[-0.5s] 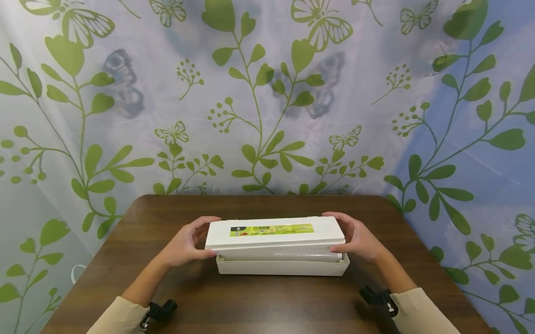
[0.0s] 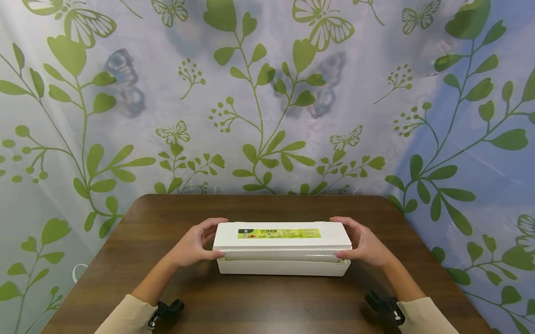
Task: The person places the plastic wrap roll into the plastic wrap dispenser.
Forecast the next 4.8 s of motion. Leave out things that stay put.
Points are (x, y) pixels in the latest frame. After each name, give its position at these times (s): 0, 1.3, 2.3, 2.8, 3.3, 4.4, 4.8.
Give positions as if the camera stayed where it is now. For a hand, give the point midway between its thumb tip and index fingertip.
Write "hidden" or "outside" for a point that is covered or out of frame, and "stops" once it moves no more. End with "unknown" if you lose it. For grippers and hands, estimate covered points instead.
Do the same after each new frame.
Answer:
left hand: (229, 238) (233, 243) (232, 245) stops
right hand: (338, 238) (339, 245) stops

